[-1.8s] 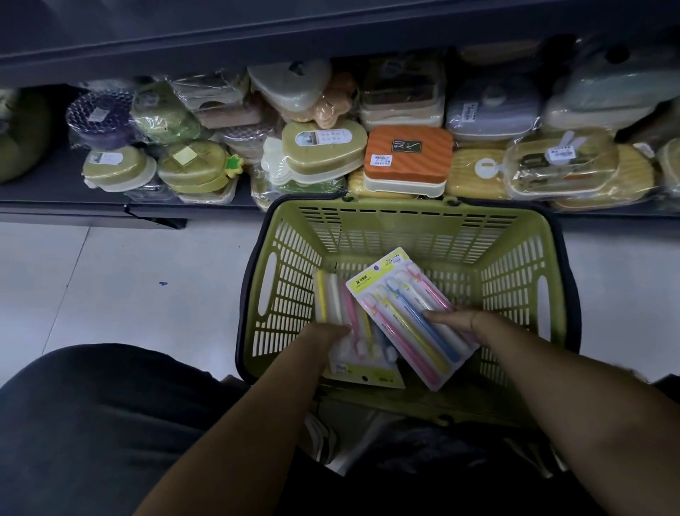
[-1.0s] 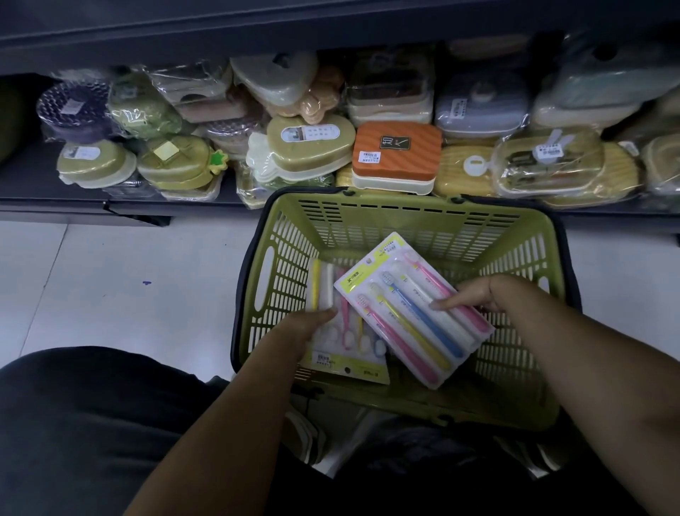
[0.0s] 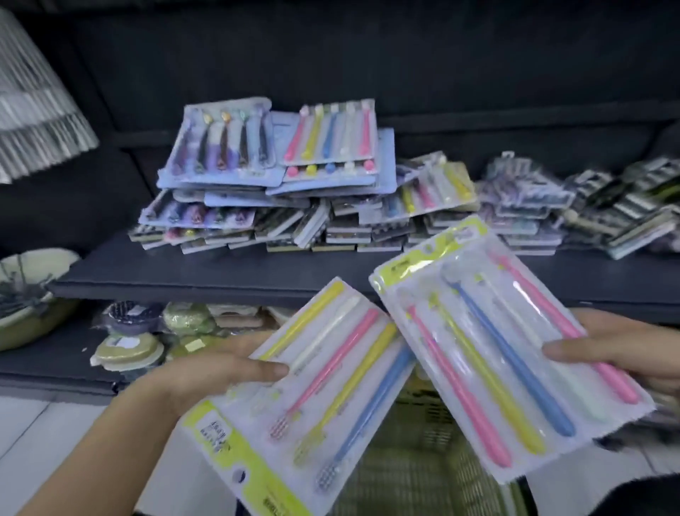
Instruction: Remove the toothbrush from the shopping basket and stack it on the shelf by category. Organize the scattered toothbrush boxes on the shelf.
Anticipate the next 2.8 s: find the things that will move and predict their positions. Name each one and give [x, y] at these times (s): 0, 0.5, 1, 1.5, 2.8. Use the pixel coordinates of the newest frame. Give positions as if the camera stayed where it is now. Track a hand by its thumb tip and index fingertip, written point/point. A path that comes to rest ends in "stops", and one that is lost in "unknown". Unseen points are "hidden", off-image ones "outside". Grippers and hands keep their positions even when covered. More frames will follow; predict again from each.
five-toothbrush blister pack with two yellow brushes: [308, 399] [346, 108] [322, 128] [332, 131] hidden
five-toothbrush blister pack with two pink brushes: [510, 346] [531, 161] [442, 171] [429, 171] hidden
left hand: [290, 379]/[311, 347] [322, 106]/[316, 116] [303, 121]/[279, 119] [276, 201]/[276, 192] [291, 360]/[276, 345]
right hand: [559, 377]/[508, 348] [545, 169]/[542, 169] [451, 162]/[456, 164] [526, 213]/[519, 208] [304, 407]/[315, 379]

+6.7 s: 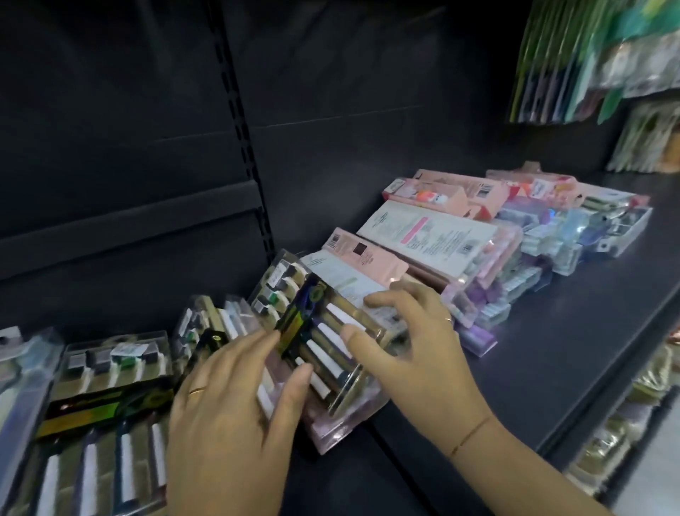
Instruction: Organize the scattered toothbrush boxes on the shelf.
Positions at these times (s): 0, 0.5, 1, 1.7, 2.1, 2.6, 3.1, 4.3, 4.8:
small pink toothbrush box: hidden [621, 196] [621, 196] [621, 196] [621, 196] [621, 196] [621, 196] [630, 185] [645, 171]
clear twin toothbrush box, green and white brushes: hidden hidden [596, 190] [596, 190] [596, 190] [596, 190] [596, 190] [571, 194] [592, 211]

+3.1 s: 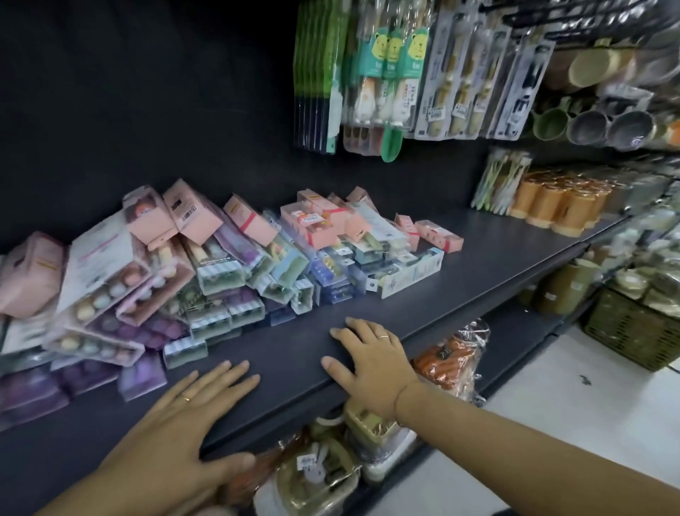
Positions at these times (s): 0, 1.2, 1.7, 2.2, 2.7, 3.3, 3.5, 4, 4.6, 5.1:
small pink toothbrush box: [439, 235] [455, 225] [486, 213] [503, 208] [503, 208] [503, 208] [502, 204] [514, 204] [530, 204] [530, 204]
small pink toothbrush box: hidden [416, 215] [412, 218] [409, 221] [458, 218] [470, 219] stops
small pink toothbrush box: [407, 230] [407, 230] [407, 230] [407, 230] [407, 230] [407, 230] [407, 230] [407, 230] [425, 227] [435, 237]
clear twin toothbrush box, green and white brushes: [379, 228] [387, 226] [413, 245] [410, 249] [437, 251] [430, 242] [432, 233] [442, 242] [435, 234] [444, 234]
left hand: [253, 464]/[270, 369] [434, 262]/[418, 244] [438, 221]/[414, 213] [426, 230]/[409, 214] [475, 249]/[443, 228] [481, 254]/[455, 234] [479, 233]/[454, 222] [482, 245]/[452, 227] [431, 235]/[415, 238] [416, 245]/[407, 245]
right hand: [319, 356]/[327, 326] [459, 237]/[452, 223] [492, 222]/[489, 209] [406, 230]/[397, 220] [470, 235]/[454, 211] [489, 225]/[483, 214] [485, 225]/[485, 213] [475, 215]/[482, 204] [468, 235]/[458, 233] [476, 220]/[474, 236]

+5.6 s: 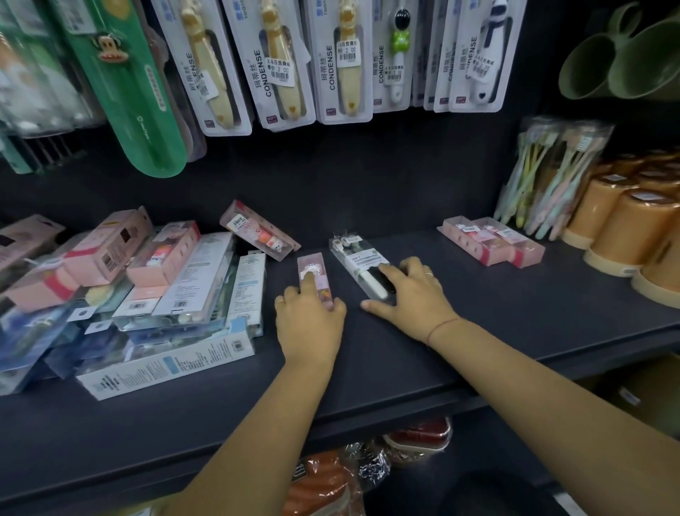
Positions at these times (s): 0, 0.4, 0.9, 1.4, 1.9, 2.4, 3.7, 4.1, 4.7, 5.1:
small pink toothbrush box: [314, 279] [389, 260] [504, 220] [500, 221] [512, 224] stops
small pink toothbrush box: [259, 230] [259, 230] [259, 230] [259, 230] [259, 230] [245, 222] [498, 297] [482, 222] stops
small pink toothbrush box: [164, 253] [164, 253] [164, 253] [164, 253] [164, 253] [164, 253] [395, 339] [384, 317] [394, 322] [388, 316]
small pink toothbrush box: [108, 246] [108, 246] [108, 246] [108, 246] [108, 246] [118, 237] [341, 286] [341, 286] [341, 286] [344, 280]
clear twin toothbrush box, green and white brushes: [364, 268] [352, 254] [381, 274] [380, 272] [389, 262] stops
left hand: [335, 295]/[307, 271] [407, 283]/[374, 244] [409, 304]/[395, 270] [409, 302]/[394, 272] [238, 320]/[209, 295] [118, 251]/[79, 240] [431, 383]/[397, 332] [401, 342]/[382, 303] [414, 350]/[369, 307] [370, 298]/[337, 276]
right hand: [361, 300]/[380, 264] [385, 262]/[393, 240] [529, 217]/[519, 218] [501, 239]/[524, 216] [294, 262]/[305, 221] [237, 236]/[247, 199] [506, 327]/[529, 304] [496, 240]/[516, 220] [396, 299]/[413, 278] [379, 343]/[384, 294]

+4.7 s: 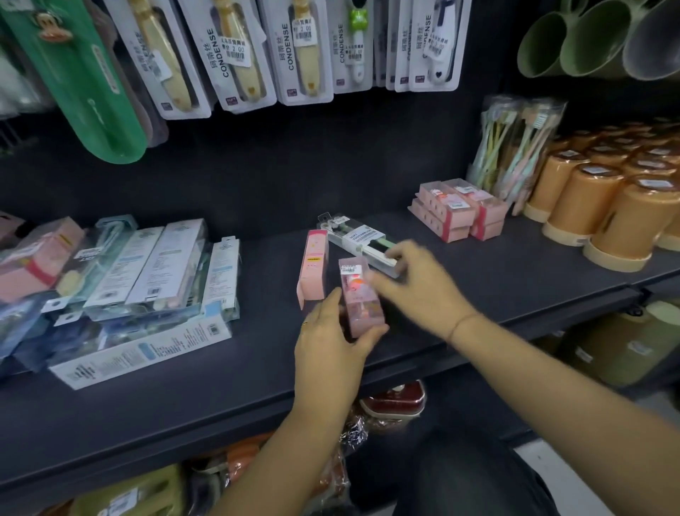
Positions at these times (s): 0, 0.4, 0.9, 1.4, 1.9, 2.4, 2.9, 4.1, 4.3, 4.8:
small pink toothbrush box: [361, 296] [356, 290] [432, 243] [412, 231] [391, 224] [389, 232] [386, 242] stops
small pink toothbrush box: [313, 266] [315, 260] [303, 279] [335, 283] [347, 282] [355, 216] [384, 212] [423, 210] stops
clear twin toothbrush box, green and white brushes: [363, 244] [363, 244] [363, 244] [363, 244] [363, 244] [363, 244] [363, 244] [348, 245] [332, 251] [291, 266]
light blue single toothbrush box: [143, 349] [143, 349] [143, 349] [143, 349] [143, 349] [143, 349] [143, 349] [150, 349] [168, 346] [210, 368]
left hand: [384, 322]/[341, 285] [341, 276]/[309, 257] [271, 271]/[273, 273] [333, 276]/[313, 252] [338, 287]/[329, 254] [324, 317]/[296, 284] [325, 316]/[295, 281] [127, 372]/[89, 346] [147, 386]/[119, 359] [204, 392]/[187, 333]
right hand: [366, 276]/[382, 255] [350, 318]/[355, 272] [439, 257]/[459, 240] [441, 258]/[436, 239] [410, 246]/[412, 221] [379, 238]/[374, 208] [398, 230]/[397, 202] [357, 274]/[370, 234] [334, 282]/[352, 251] [237, 356]/[234, 316]

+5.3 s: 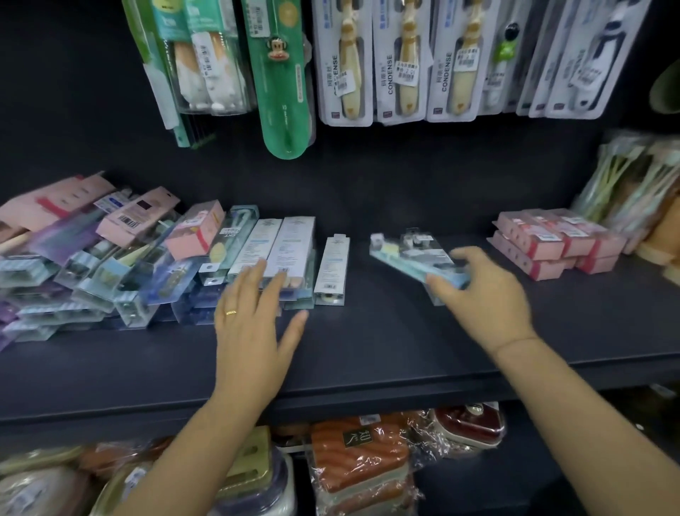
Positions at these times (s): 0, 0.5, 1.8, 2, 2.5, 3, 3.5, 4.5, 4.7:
light blue single toothbrush box: [419, 264] [375, 260] [385, 258] stops
clear twin toothbrush box, pink and white brushes: [290, 249] [290, 249] [346, 250] [386, 254] [479, 261] [446, 261] [454, 260] [465, 260] [465, 260]
left hand: [302, 308]/[281, 276] [309, 300]/[285, 275] [318, 285]/[313, 256] [362, 307]/[352, 272] [408, 302]/[390, 268] [404, 302]/[389, 272] [441, 300]/[419, 269] [443, 290]/[417, 258] [442, 290]/[418, 259]
right hand: [432, 275]/[451, 253] [375, 286]/[384, 257] [362, 263]/[372, 245] [421, 254]/[424, 249] [494, 271]/[506, 273] [462, 272]/[468, 261] [444, 280]/[466, 260] [529, 257]/[556, 216] [525, 274]/[542, 221]

